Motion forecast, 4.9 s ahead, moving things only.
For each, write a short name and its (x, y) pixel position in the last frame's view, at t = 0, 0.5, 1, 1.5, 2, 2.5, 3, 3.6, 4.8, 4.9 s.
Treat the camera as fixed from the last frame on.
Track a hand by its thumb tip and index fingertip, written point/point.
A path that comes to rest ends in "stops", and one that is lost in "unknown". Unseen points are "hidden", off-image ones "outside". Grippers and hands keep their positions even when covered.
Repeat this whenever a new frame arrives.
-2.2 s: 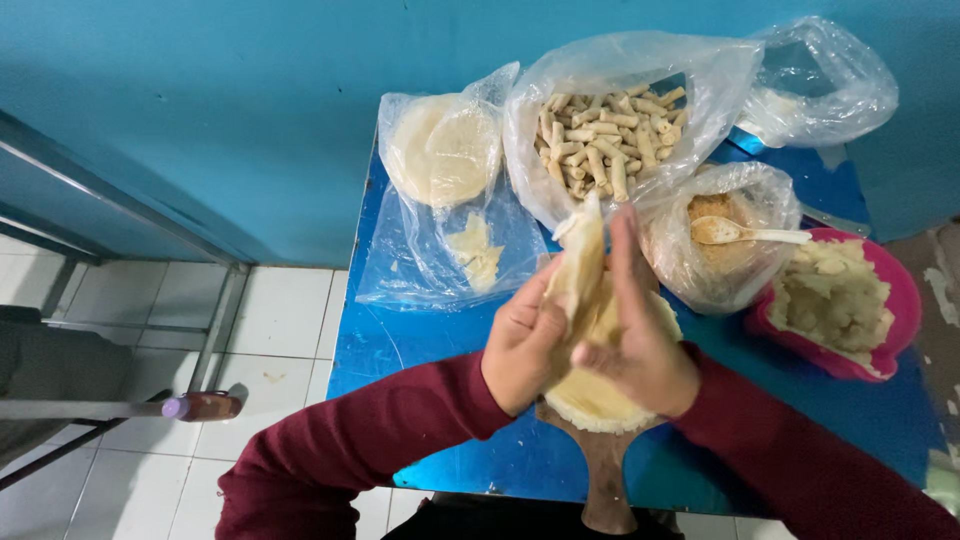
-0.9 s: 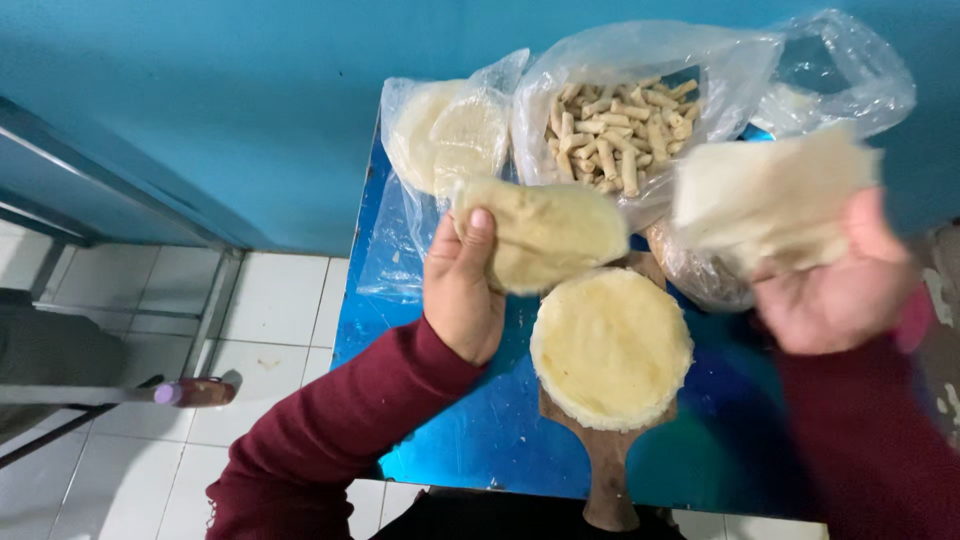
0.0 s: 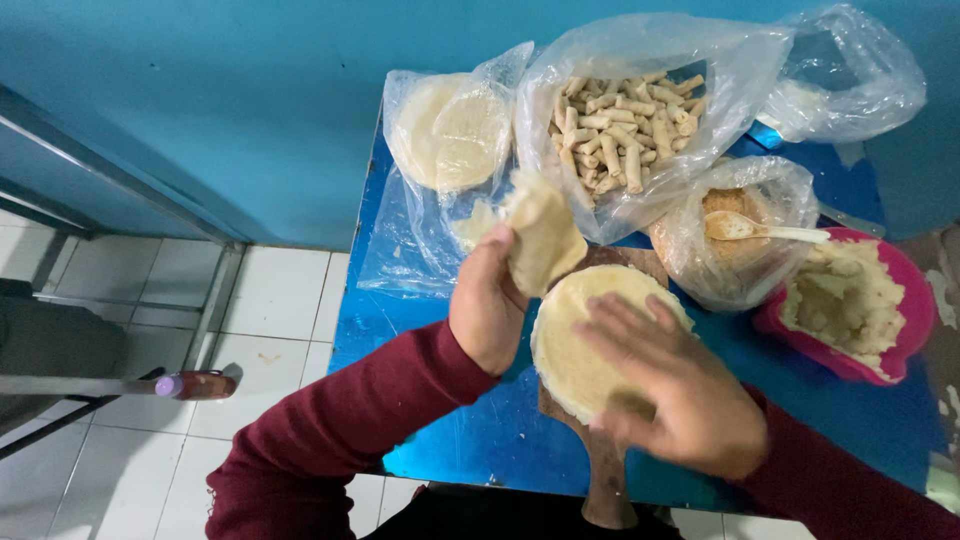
thin round pastry wrapper: (540, 234) (595, 281) (596, 288) (613, 290) (618, 291) (615, 288) (614, 294) (616, 300) outside outside
left hand: (503, 240)/(541, 212) (597, 300)/(603, 287) (563, 268)/(579, 279) (601, 309)/(599, 274) (606, 308)/(607, 302) (601, 310)/(597, 304) (607, 292)/(591, 286) (626, 308)/(614, 259) outside outside
right hand: (599, 420)/(585, 324) (604, 306)/(614, 268) (605, 316)/(616, 281) (611, 315)/(630, 282) (632, 298)/(640, 279) (630, 302)/(636, 288) (638, 296)/(638, 287) (631, 297)/(624, 278) outside outside

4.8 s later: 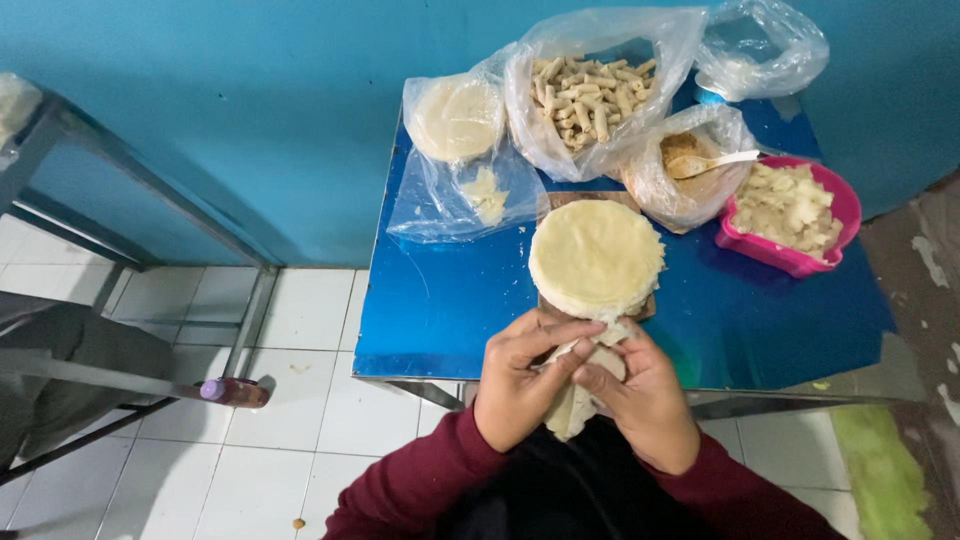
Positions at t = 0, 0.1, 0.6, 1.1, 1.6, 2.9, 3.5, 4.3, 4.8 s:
thin round pastry wrapper: (582, 378) (577, 377) (585, 389) (570, 392) (559, 358) (628, 245) (603, 250) stops
thin round pastry wrapper: hidden hidden hidden hidden (621, 352) (772, 322) (732, 318) (610, 413) (614, 205)
left hand: (586, 352)/(599, 321) (572, 350)/(565, 303) (572, 356)/(561, 355) (558, 353)/(549, 358) (524, 330)/(528, 348) (604, 205)/(603, 194) (612, 239)/(601, 203) (619, 437)/(626, 409) (562, 226)/(578, 212)
right hand: (579, 368)/(579, 326) (588, 360)/(579, 332) (608, 360)/(599, 351) (569, 377)/(558, 336) (654, 323)/(602, 310) (840, 319)/(808, 288) (775, 316)/(744, 284) (642, 411)/(640, 377) (659, 223)/(654, 201)

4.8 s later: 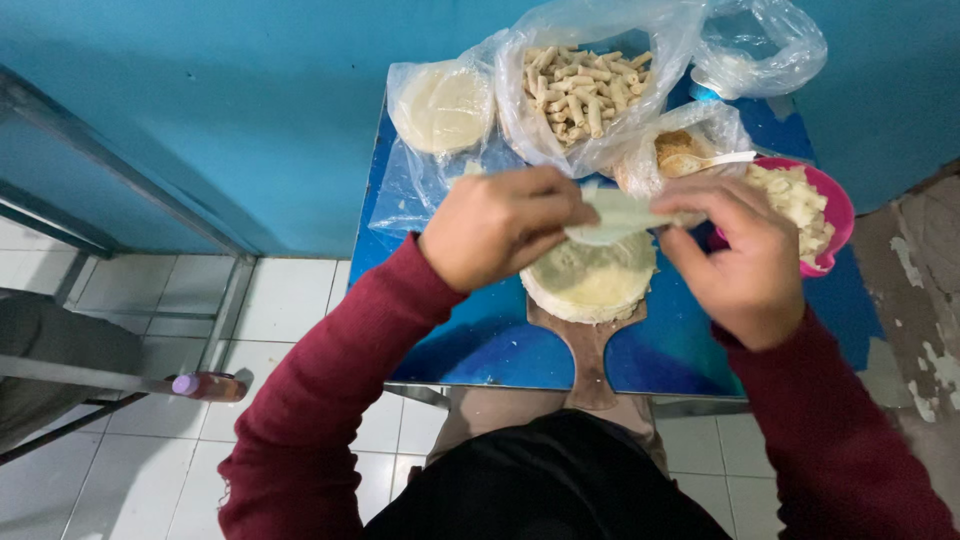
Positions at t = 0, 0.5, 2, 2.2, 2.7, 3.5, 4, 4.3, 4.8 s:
thin round pastry wrapper: (618, 216) (579, 244) hidden hidden hidden hidden hidden hidden hidden
clear plastic bag of wrappers: (442, 138) (442, 138) (442, 138) (462, 124) (461, 85) (447, 82) (412, 99) (438, 155) (412, 145)
left hand: (559, 239)/(578, 224) (549, 284)/(556, 269) (463, 177)/(450, 163) (471, 186)/(480, 176) (477, 96)/(490, 38) (479, 88)/(466, 59) (428, 67)/(424, 78) (394, 91)/(421, 79) (390, 67)/(400, 42)
right hand: (667, 237)/(663, 213) (645, 269)/(624, 260) (635, 189)/(650, 178) (646, 174)/(656, 159) (654, 124)/(655, 105) (637, 127)/(636, 112) (608, 126)/(606, 112) (558, 91)/(556, 67) (468, 47)/(473, 32)

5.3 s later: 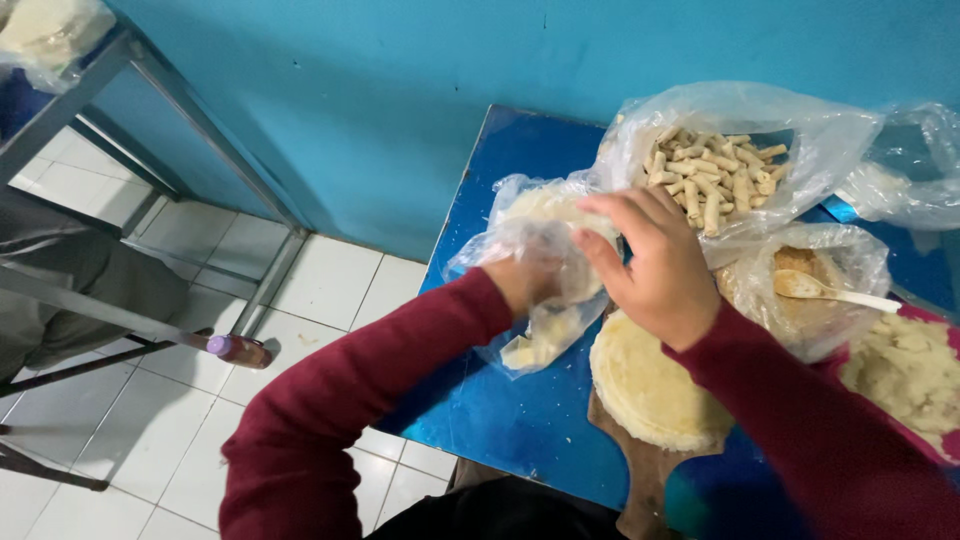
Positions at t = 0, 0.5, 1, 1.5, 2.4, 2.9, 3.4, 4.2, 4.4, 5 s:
stack of round pastry wrappers: hidden hidden hidden hidden (543, 195) (531, 220) (500, 272) (558, 113) (600, 148) (698, 259)
clear plastic bag of wrappers: (537, 262) (546, 271) (555, 265) (551, 248) (547, 195) (548, 194) (550, 172) (534, 258) (583, 156) (583, 156)
left hand: (559, 295)/(567, 287) (562, 309)/(574, 264) (572, 279)/(593, 251) (558, 203)/(567, 190) (566, 246)/(574, 217) (559, 297)/(544, 310) (507, 311)/(505, 316) (515, 140)/(549, 100) (567, 151)/(613, 123) (676, 243)/(720, 237)
right hand: (580, 235)/(584, 204) (634, 296)/(636, 271) (833, 293)/(837, 265) (705, 325)/(706, 297) (559, 259)/(582, 252) (575, 236)/(576, 233) (577, 212)/(580, 217) (568, 293)/(552, 260) (677, 299)/(657, 257) (742, 313)/(758, 267)

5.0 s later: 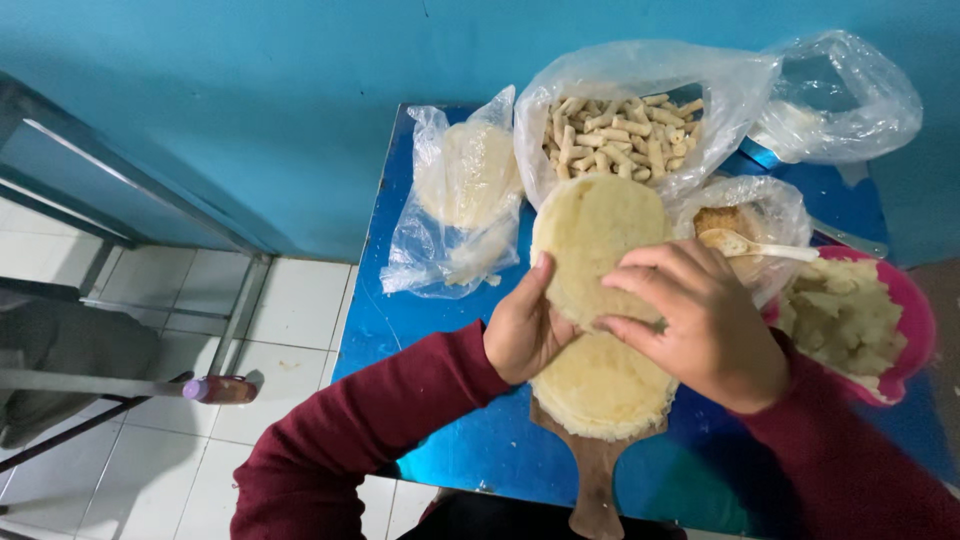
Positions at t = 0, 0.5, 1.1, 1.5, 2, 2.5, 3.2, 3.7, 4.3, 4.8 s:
stack of round pastry wrappers: (603, 372) (603, 372) (603, 372) (603, 372) (603, 372) (591, 371) (587, 349) (560, 373) (630, 342) (647, 314)
stack of round pastry wrappers: (602, 251) (596, 246) (459, 210) stops
metal kitchen knife: (850, 239) (850, 239) (850, 239) (850, 239) (839, 231) (955, 269) (865, 429) (861, 451) (823, 435) (857, 379)
left hand: (543, 254)/(595, 236) (570, 292)/(584, 246) (425, 231)/(424, 183) (471, 274)/(450, 237) (642, 479)/(676, 388) (579, 361)/(586, 296) (591, 330)/(596, 300) (554, 360)/(549, 328) (636, 330)/(638, 268) (606, 320)/(562, 269)
right hand: (604, 328)/(608, 279) (605, 304)/(599, 288) (911, 205)/(915, 192) (881, 257)/(869, 235) (848, 255)/(848, 224) (940, 357)/outside (835, 471)/(865, 474) (819, 495)/(844, 510) (806, 458)/(830, 450) (841, 429)/(861, 427)

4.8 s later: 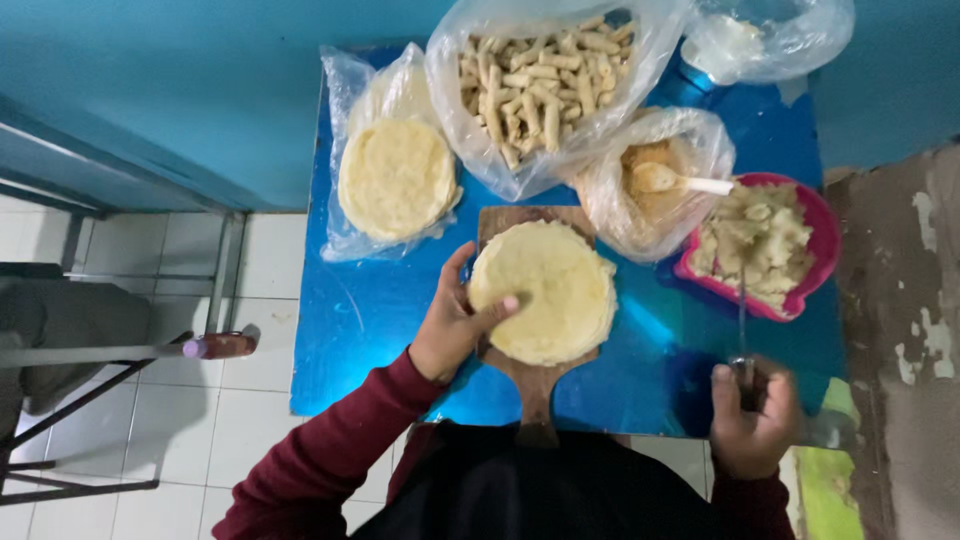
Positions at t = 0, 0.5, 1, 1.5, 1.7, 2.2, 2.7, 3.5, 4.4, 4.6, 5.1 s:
stack of round pastry wrappers: (542, 293) (510, 312) (510, 312) (510, 312) (510, 312) (510, 312) (510, 312) (510, 312) (510, 312) (521, 312) (508, 311)
metal kitchen knife: (742, 327) (721, 339) (714, 334) (714, 342) (733, 342) (593, 269) (606, 258) (611, 249) (832, 147) (764, 218) (727, 281)
small strip of wrapper trimming: hidden hidden hidden hidden hidden hidden hidden (614, 279) (679, 56) stops
left hand: (508, 299)/(476, 249) (526, 331)/(501, 271) (570, 268)/(576, 251) (558, 277)/(570, 273) (554, 231)/(570, 215) (538, 366)/(555, 295) (571, 380)/(590, 296) (571, 386)/(589, 302) (530, 286)/(530, 254) (540, 273)/(532, 236) (536, 292)/(532, 261)
right hand: (722, 373)/(740, 369) (712, 366)/(731, 369) (709, 357)/(729, 361) (708, 363)/(726, 365) (683, 363)/(700, 384) (608, 277)/(607, 257) (620, 271)/(631, 263) (656, 285)/(673, 272) (820, 140)/(813, 135) (758, 270)/(756, 262) (706, 315)/(699, 317)

